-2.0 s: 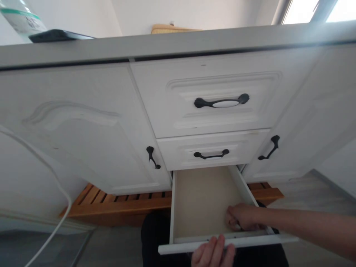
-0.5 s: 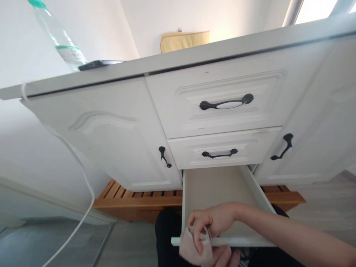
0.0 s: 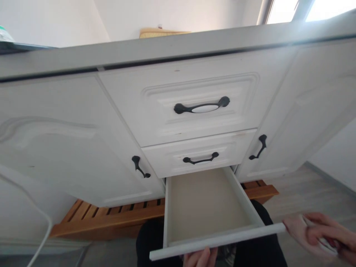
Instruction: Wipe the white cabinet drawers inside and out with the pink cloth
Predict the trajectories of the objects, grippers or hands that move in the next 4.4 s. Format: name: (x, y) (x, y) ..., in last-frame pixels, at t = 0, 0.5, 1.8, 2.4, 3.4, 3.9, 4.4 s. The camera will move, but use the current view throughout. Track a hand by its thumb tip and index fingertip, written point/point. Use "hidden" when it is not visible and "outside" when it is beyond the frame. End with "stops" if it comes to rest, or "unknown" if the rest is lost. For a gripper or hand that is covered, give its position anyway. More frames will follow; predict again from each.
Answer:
pink cloth: (307, 234) (248, 199) (215, 174) (168, 177) (189, 212) (190, 184) (225, 173)
white drawer with black handle: (204, 198) (202, 183) stops
right hand: (317, 240)/(316, 237) (260, 206)/(249, 202) (219, 181)/(215, 184) (168, 191)/(163, 190) (193, 225)/(190, 207) (222, 233)/(216, 220) unknown

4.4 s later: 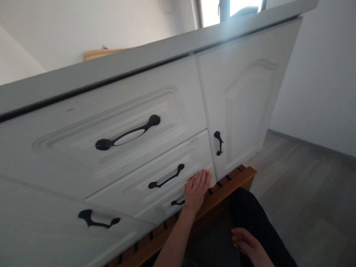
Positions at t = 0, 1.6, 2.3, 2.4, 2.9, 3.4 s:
pink cloth: (202, 178) outside (191, 256) (185, 260) (201, 247) (203, 254)
left hand: (204, 186)/(209, 177) (172, 261)/(169, 244) (185, 265)/(192, 251) (177, 263)/(188, 245) outside/(196, 240) outside/(194, 240)

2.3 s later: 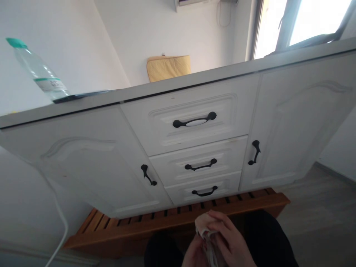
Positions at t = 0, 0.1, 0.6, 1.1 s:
pink cloth: (208, 234) (203, 235) (218, 232) (218, 240)
left hand: (203, 237)/(208, 232) (197, 232)/(206, 226) (213, 250)/(214, 227) (217, 256)/(209, 227)
right hand: (217, 235)/(207, 230) (213, 248)/(204, 241) (226, 236)/(220, 210) (228, 245)/(220, 229)

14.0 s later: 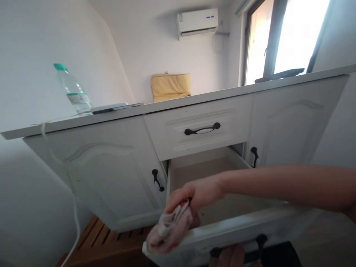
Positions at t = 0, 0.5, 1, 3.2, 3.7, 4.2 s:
pink cloth: (170, 228) (232, 210) (267, 200) (173, 160) (191, 182) (247, 193)

